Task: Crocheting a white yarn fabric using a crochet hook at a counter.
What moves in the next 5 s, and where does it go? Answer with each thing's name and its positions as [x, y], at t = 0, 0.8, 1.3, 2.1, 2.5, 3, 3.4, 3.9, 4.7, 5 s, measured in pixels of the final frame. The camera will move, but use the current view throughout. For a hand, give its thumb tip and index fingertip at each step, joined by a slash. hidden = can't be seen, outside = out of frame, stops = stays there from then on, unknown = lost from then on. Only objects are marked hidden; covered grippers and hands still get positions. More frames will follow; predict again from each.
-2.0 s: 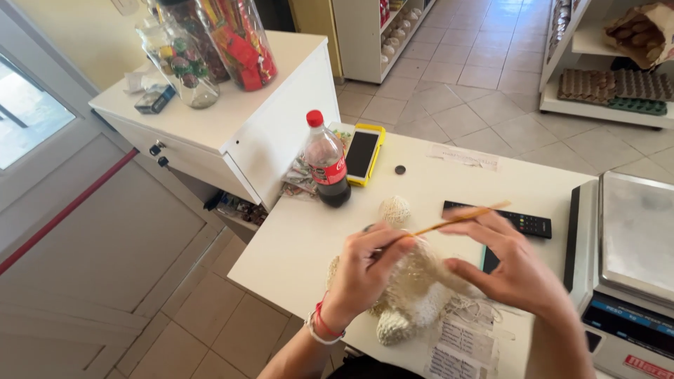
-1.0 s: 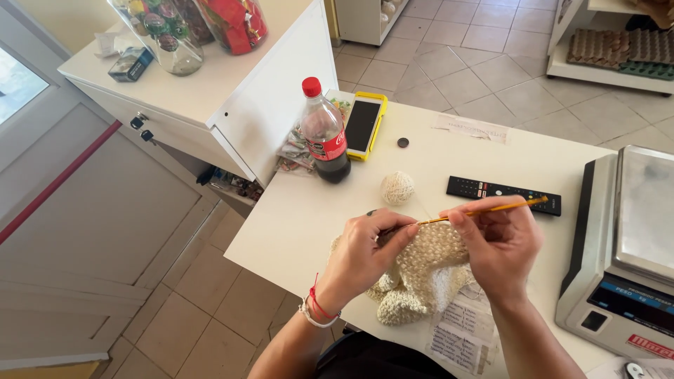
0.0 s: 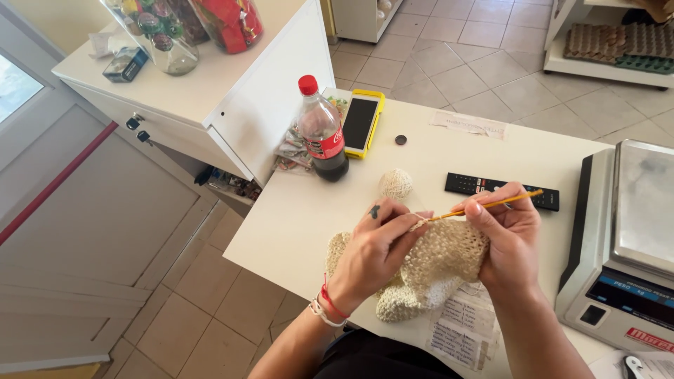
yellow crochet hook: [484, 206] [511, 222] [515, 209] [496, 254] [501, 256] [479, 240] [497, 217] [488, 232] [478, 216] [496, 218]
cream crocheted fabric: [430, 265] [445, 274] [446, 277] [425, 268] [425, 269] [424, 271] [436, 269] [434, 270] [444, 288] [436, 274]
left hand: [421, 230]/[431, 211] [447, 248]/[432, 256] [439, 253]/[455, 251] [420, 228]/[424, 229] [420, 229]/[422, 229] [429, 241]/[432, 240] [427, 233]/[433, 218] [437, 241]/[442, 228] [438, 260]/[442, 268] [425, 240]/[423, 240]
right hand: [470, 207]/[487, 209] [496, 223]/[503, 222] [516, 204]/[521, 201] [478, 241]/[498, 244] [477, 247]/[498, 249] [457, 237]/[475, 241] [486, 215]/[503, 219] [472, 232]/[494, 232] [482, 205]/[481, 205] [484, 212]/[497, 218]

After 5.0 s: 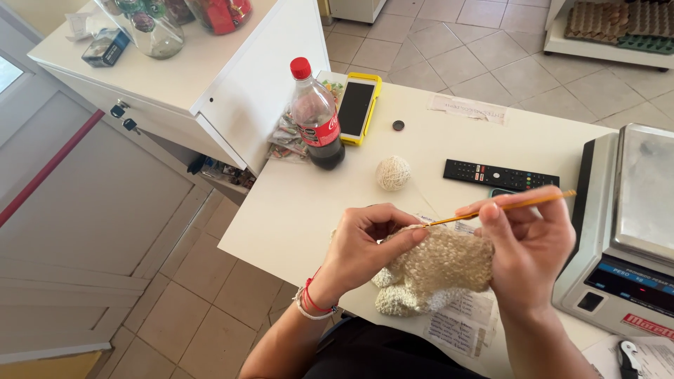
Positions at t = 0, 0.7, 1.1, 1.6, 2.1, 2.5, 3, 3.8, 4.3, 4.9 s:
yellow crochet hook: [499, 210] [458, 239] [492, 200] [460, 242] [489, 209] [483, 202] [455, 196] [459, 234] [444, 235] [475, 198]
cream crocheted fabric: [436, 267] [418, 267] [436, 264] [417, 269] [435, 275] [443, 270] [424, 261] [415, 262] [412, 263] [426, 259]
left hand: [424, 232]/[422, 231] [425, 232]/[422, 223] [416, 226]/[418, 232] [424, 221]/[426, 209] [426, 253]/[433, 257] [430, 249]/[428, 253] [399, 230]/[398, 225] [404, 222]/[402, 218] stops
right hand: [487, 203]/[499, 209] [428, 226]/[447, 238] [481, 194]/[492, 199] [438, 234]/[454, 236] [487, 205]/[494, 206] [488, 190]/[493, 201] [447, 190]/[458, 193] [433, 227]/[452, 232] [422, 224]/[436, 232] [459, 194]/[471, 195]

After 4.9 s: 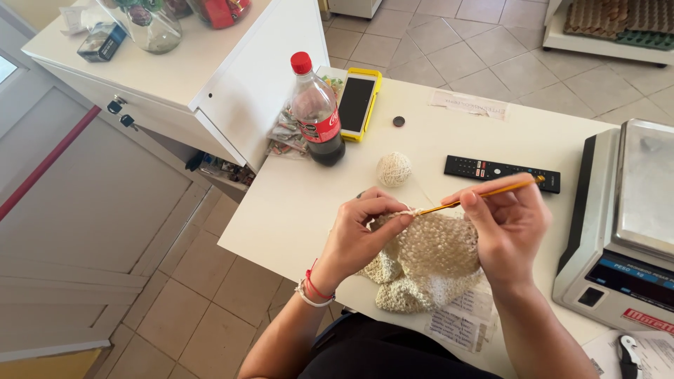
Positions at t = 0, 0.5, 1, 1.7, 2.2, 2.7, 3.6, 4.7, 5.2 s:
yellow crochet hook: [479, 196] [443, 229] [449, 240] [478, 194] [468, 194] [458, 192] [449, 183] [457, 207] [458, 218]
cream crocheted fabric: [430, 257] [411, 263] [409, 263] [432, 271] [435, 267] [427, 257] [422, 253] stops
left hand: [411, 220]/[408, 214] [408, 208]/[410, 206] [407, 207]/[404, 207] [430, 254]/[436, 251] [426, 239]/[430, 242] [412, 208]/[409, 207] [426, 223]/[414, 200] [403, 204]/[408, 206] [403, 206]/[406, 207]
right hand: [463, 191]/[475, 192] [419, 218]/[434, 229] [427, 229]/[441, 235] [480, 187]/[482, 182] [469, 185]/[471, 188] [444, 194]/[448, 191] [431, 186]/[424, 186] [432, 202]/[456, 206] [424, 205]/[443, 215]

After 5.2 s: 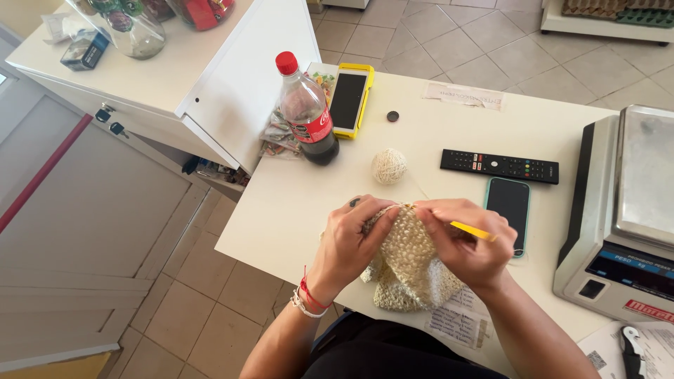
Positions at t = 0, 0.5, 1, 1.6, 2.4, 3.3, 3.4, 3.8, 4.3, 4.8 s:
yellow crochet hook: [451, 221] [470, 196] [437, 237] [483, 191] [467, 208] [479, 197] [466, 197] [434, 238] [478, 193] [473, 193]
cream crocheted fabric: [411, 257] [417, 254] [405, 262] [426, 267] [414, 259] [421, 257] [420, 257] [400, 269] [426, 268] [428, 260]
left hand: [395, 210]/[398, 210] [394, 218]/[401, 217] [401, 211]/[400, 202] [419, 243]/[428, 246] [392, 210]/[394, 216] [401, 215]/[403, 212] [403, 212]/[403, 207] [404, 213]/[405, 203] [419, 242]/[427, 247] [412, 230]/[410, 219]
right hand: [416, 208]/[436, 218] [445, 195]/[460, 190] [411, 220]/[421, 231] [475, 191]/[480, 180] [445, 208]/[467, 205] [461, 194]/[477, 195] [453, 193]/[467, 195] [413, 228]/[419, 237] [472, 190]/[478, 181] [468, 188]/[477, 187]

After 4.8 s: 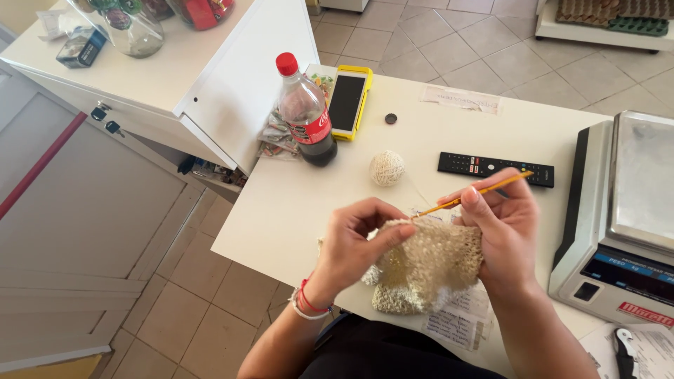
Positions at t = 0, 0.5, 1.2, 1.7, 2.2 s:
yellow crochet hook: [473, 195] [468, 231] [425, 228] [456, 198] [441, 231]
cream crocheted fabric: [428, 261] [412, 262] [404, 267] [415, 258] [408, 269]
left hand: [413, 231]/[410, 221] [392, 213]/[398, 220] [406, 222]/[399, 215] [398, 210]/[400, 207] [412, 215]/[411, 212]
right hand: [468, 190]/[477, 190] [442, 228]/[468, 229] [410, 222]/[413, 229] [446, 193]/[460, 196] [418, 223]/[428, 229]

